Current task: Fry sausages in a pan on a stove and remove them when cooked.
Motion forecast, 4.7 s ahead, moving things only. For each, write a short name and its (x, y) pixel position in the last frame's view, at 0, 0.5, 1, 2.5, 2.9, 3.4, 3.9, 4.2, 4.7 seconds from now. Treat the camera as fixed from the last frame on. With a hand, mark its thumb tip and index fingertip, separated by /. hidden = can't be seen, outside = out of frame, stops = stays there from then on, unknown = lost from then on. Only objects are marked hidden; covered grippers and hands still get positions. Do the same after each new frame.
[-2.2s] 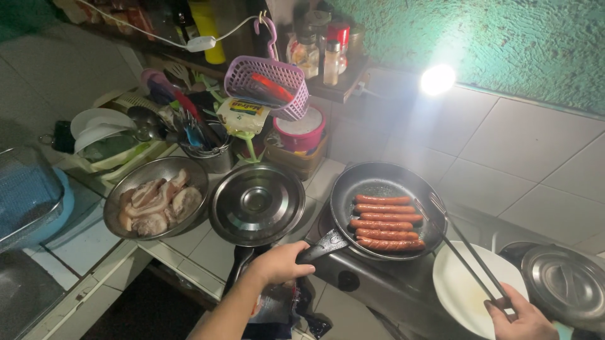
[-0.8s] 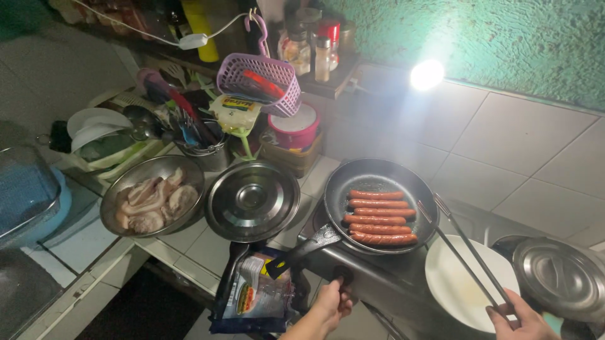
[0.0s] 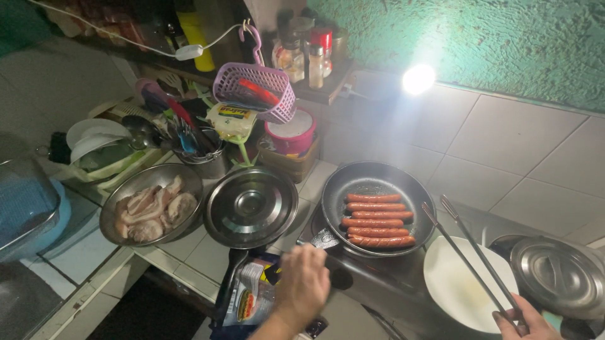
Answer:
black frying pan: (378, 210) (387, 204) (384, 203) (376, 197) (378, 201) (379, 193) (377, 199) stops
red sausage: (381, 242) (389, 235) (383, 229) (378, 230) (379, 231) (383, 219) (370, 206) (369, 204) (377, 232)
red sausage: (378, 232) (386, 226) (381, 220) (377, 221) (378, 222) (381, 212) (371, 199) (369, 197) (371, 206)
red sausage: (372, 223) (379, 218) (374, 206) (368, 207) (371, 214) (373, 205) (364, 190) (361, 189) (363, 197)
red sausage: (382, 215) (388, 211) (383, 197) (377, 196) (380, 206) (382, 198) (374, 184) (371, 182) (372, 189)
red sausage: (376, 207) (382, 204) (377, 184) (369, 182) (373, 196) (372, 187) (368, 176) (365, 174) (364, 180)
red sausage: (373, 198) (379, 195) (375, 176) (367, 174) (369, 186) (369, 178) (366, 170) (363, 167) (362, 172)
left hand: (326, 273)/(322, 258) (300, 247)/(302, 244) (309, 251)/(302, 241) (305, 267)/(308, 260) (294, 255)/(294, 245) (288, 236)/(293, 233) (298, 253)/(294, 245) (298, 263)/(304, 255) (299, 268)/(303, 260)
right hand: (499, 317)/(513, 294) (496, 312)/(505, 288) (496, 319)/(499, 293) (486, 318)/(488, 294) (486, 315)/(490, 292) (488, 310)/(492, 287) (490, 317)/(490, 294) (487, 319)/(488, 295) (485, 313)/(489, 291)

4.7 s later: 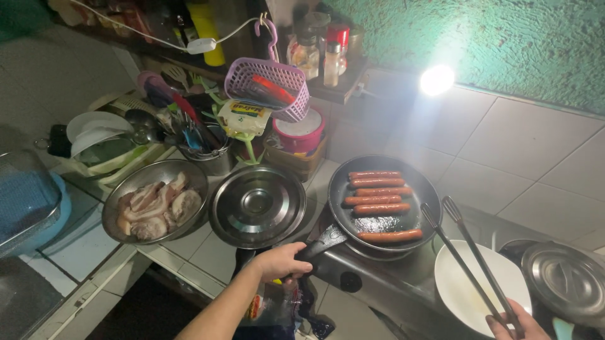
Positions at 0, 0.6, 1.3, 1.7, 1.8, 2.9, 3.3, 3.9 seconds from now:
long metal tongs: (473, 265) (473, 266) (478, 258) (470, 262) (469, 262) (420, 217) (424, 211) (425, 238)
red sausage: (389, 236) (386, 233) (392, 217) (380, 209) (379, 209) (381, 225) stops
red sausage: (382, 209) (384, 225) (388, 208) (379, 200) (379, 199) (381, 212) stops
red sausage: (373, 199) (374, 216) (377, 202) (370, 191) (370, 190) (368, 193) (370, 202) (370, 202)
red sausage: (384, 192) (385, 208) (388, 194) (381, 185) (382, 184) (384, 186) (383, 188) (385, 194)
red sausage: (377, 182) (380, 199) (382, 188) (378, 177) stops
red sausage: (375, 175) (377, 191) (379, 182) (374, 171) stops
left hand: (308, 271)/(311, 263) (304, 266)/(306, 261) (291, 243)/(298, 235) (293, 246)/(296, 239) (294, 246)/(296, 237) (304, 236)/(294, 227) stops
right hand: (492, 318)/(496, 296) (493, 318)/(494, 296) (497, 312)/(505, 292) (491, 317)/(497, 294) (492, 316)/(496, 293) (461, 245)/(455, 228) (458, 240)/(456, 221) (466, 272)/(458, 250)

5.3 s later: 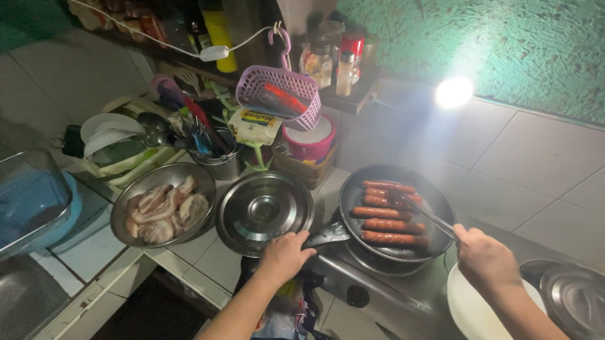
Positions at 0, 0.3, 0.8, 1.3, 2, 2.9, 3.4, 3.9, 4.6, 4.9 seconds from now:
black frying pan: (397, 213) (397, 214) (396, 213) (398, 212) (410, 215) (397, 210) (392, 207) (400, 212) (389, 209) (384, 209)
long metal tongs: (431, 216) (432, 205) (455, 228) (470, 269) (524, 245) (510, 287) (505, 285) (516, 279) (494, 287) (484, 285)
red sausage: (395, 240) (395, 240) (395, 240) (395, 238) (409, 229) (396, 220) (414, 243) (436, 235) (390, 219) (384, 219)
red sausage: (394, 226) (394, 226) (394, 226) (395, 227) (406, 219) (390, 209) (405, 235) (424, 230) (383, 207) (378, 206)
red sausage: (381, 213) (381, 213) (381, 213) (383, 216) (393, 211) (377, 203) (392, 230) (406, 230) (369, 207) (364, 205)
red sausage: (389, 202) (391, 207) (391, 207) (393, 208) (401, 203) (381, 193) (397, 217) (406, 215) (368, 196) (364, 193)
red sausage: (391, 195) (391, 198) (389, 200) (391, 201) (399, 195) (378, 184) (392, 208) (397, 205) (364, 189) (359, 186)
red sausage: (389, 186) (386, 187) (383, 192) (385, 193) (390, 190) (371, 179) (385, 201) (385, 200) (353, 188) (349, 183)
left hand: (312, 252)/(303, 240) (312, 252)/(304, 239) (312, 251)/(304, 240) (314, 253)/(300, 242) (322, 261)/(312, 250) (345, 292)/(344, 288) (345, 293)/(345, 290) (367, 301)/(371, 300) (367, 302)/(368, 300) (364, 311)/(364, 307)
right hand: (464, 240)/(465, 238) (463, 229)/(462, 226) (500, 269)/(499, 248) (529, 305)/(516, 274) (571, 320)/(577, 283) outside/(545, 329) outside/(539, 330) outside/(544, 324) outside/(515, 329) outside/(499, 329)

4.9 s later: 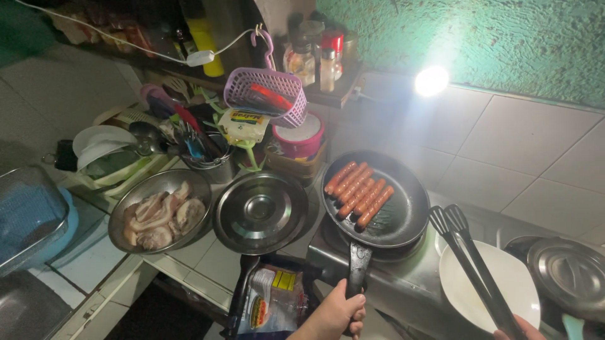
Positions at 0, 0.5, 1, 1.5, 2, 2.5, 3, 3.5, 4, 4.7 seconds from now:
black frying pan: (374, 199) (375, 196) (390, 201) (381, 198) (375, 201) (383, 202) (381, 202) (379, 202) (384, 203) (379, 202)
long metal tongs: (477, 267) (481, 267) (491, 262) (484, 254) (439, 228) (433, 217) (440, 217) (546, 304) (548, 338) (552, 295)
red sausage: (375, 208) (384, 212) (422, 220) (386, 204) (375, 207) (370, 205) (378, 204) (450, 252) (464, 286) (465, 287)
red sausage: (370, 197) (375, 201) (414, 213) (381, 194) (377, 198) (386, 201) stops
red sausage: (356, 197) (363, 201) (397, 217) (364, 199) (358, 193) (366, 198) stops
red sausage: (355, 185) (360, 188) (395, 204) (365, 187) (367, 184) (378, 187) stops
red sausage: (350, 179) (354, 180) (387, 198) (358, 182) (364, 177) (378, 180) stops
red sausage: (340, 177) (343, 177) (375, 198) (349, 180) (357, 170) (372, 173) stops
left hand: (362, 297)/(362, 294) (366, 296)/(367, 290) (369, 293)/(372, 290) (369, 290)/(372, 287) (307, 263)/(308, 260) (289, 218)/(293, 206) (289, 215)/(293, 200) (286, 219)/(290, 204) (292, 220)/(294, 208) (287, 223)/(289, 210)
right hand: (493, 329)/(494, 309) (497, 329)/(502, 311) (508, 326)/(510, 309) (514, 302)/(519, 303) (493, 248)/(489, 231) (475, 227)/(472, 219) (492, 236)/(491, 224) outside/(602, 328) outside outside/(604, 324)

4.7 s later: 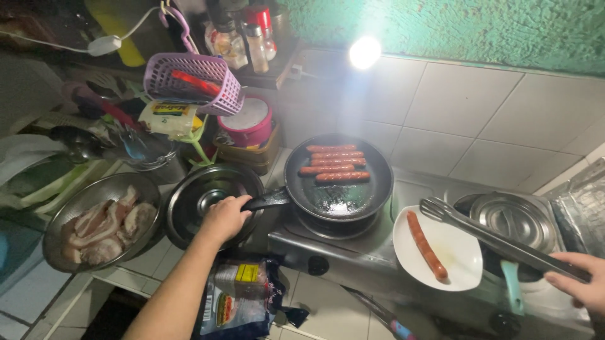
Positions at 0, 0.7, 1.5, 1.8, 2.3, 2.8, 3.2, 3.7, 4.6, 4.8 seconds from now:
long metal tongs: (501, 242) (387, 200) (387, 184) (446, 193) (512, 260) (519, 259) (404, 190) (384, 185) (373, 175) (364, 167)
red sausage: (342, 177) (335, 185) (334, 192) (370, 184) (440, 241) (434, 247) stops
red sausage: (337, 155) (337, 155) (337, 155) (337, 155) (337, 155) (337, 155) (337, 155) (337, 155) (309, 169) (309, 167)
red sausage: (331, 148) (331, 148) (331, 148) (331, 148) (331, 148) (331, 148) (331, 148) (331, 148) (314, 160) (316, 163)
right hand: (548, 278)/(544, 259) (430, 217)/(424, 205) (443, 186)/(420, 181) (499, 208)/(485, 193) (565, 290)/(558, 275) (565, 291)/(559, 279) (448, 218)/(446, 204) (417, 196)/(417, 188) (401, 194)/(401, 189) (388, 184)/(393, 181)

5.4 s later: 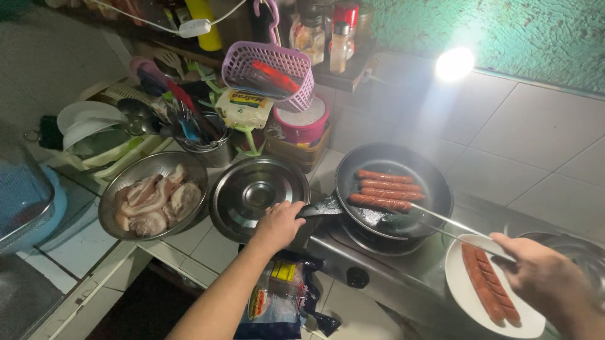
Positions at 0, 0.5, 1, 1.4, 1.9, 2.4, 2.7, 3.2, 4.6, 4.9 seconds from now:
black frying pan: (394, 191) (392, 189) (397, 193) (397, 188) (394, 195) (392, 175) (385, 174) (392, 187) (399, 189) (404, 191)
long metal tongs: (458, 231) (434, 204) (463, 208) (470, 222) (481, 230) (485, 227) (494, 241) (503, 248) stops
red sausage: (380, 202) (376, 192) (390, 187) (397, 195) (409, 219) (404, 192) (377, 171) (388, 187) (422, 208) (398, 194)
red sausage: (392, 195) (392, 195) (382, 180) (386, 188) (396, 213) (389, 189) (363, 171) (369, 177) (399, 204) (383, 187)
red sausage: (390, 186) (390, 186) (387, 175) (393, 182) (402, 205) (394, 180) (369, 163) (379, 166) (405, 191) (390, 173)
red sausage: (385, 177) (385, 177) (382, 169) (383, 173) (390, 198) (375, 170) (359, 159) (368, 158) (388, 184) (375, 168)
left hand: (301, 221)/(302, 206) (303, 223)/(304, 207) (317, 252)/(319, 246) (326, 262)/(330, 254) (335, 260)/(331, 262) (342, 235)/(343, 242) (336, 236)/(338, 242) (339, 273)/(339, 272) (348, 271)/(352, 270) (354, 276)/(353, 274)
right hand: (505, 263)/(501, 235) (483, 237)/(478, 215) (510, 255)/(509, 232) (505, 275)/(511, 252) (515, 288)/(526, 262) (513, 281)/(525, 259) (515, 294)/(533, 276) (520, 304)/(538, 286) stops

